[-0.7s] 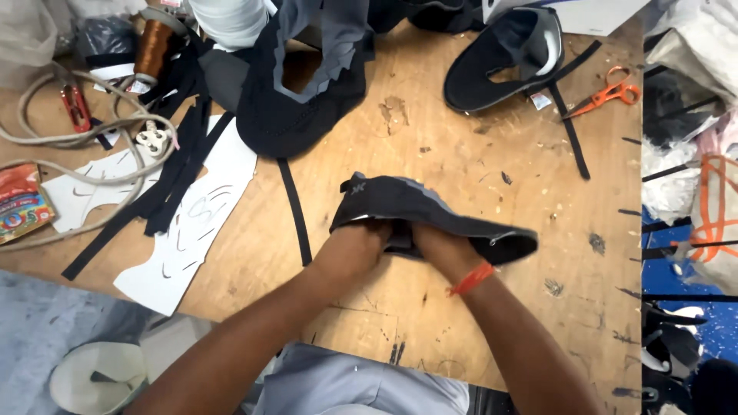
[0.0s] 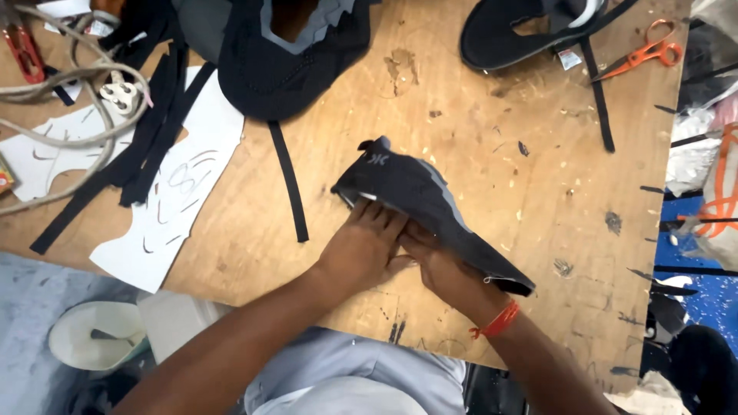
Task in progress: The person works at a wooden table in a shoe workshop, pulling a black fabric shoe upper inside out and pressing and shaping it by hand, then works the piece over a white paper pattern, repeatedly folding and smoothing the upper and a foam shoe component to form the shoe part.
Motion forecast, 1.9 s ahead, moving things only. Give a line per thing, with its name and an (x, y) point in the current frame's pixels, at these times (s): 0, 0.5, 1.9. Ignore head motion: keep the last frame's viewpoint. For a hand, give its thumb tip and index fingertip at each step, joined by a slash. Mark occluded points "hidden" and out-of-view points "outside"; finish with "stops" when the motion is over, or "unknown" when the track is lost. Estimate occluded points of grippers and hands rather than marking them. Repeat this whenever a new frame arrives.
black fabric shoe upper with grey trim: (417, 202) (431, 197) outside
left hand: (412, 265)/(404, 212) (407, 296)/(413, 226) (304, 172)/(321, 150)
right hand: (417, 253)/(397, 235) (429, 203)/(426, 179) (419, 331)/(412, 319)

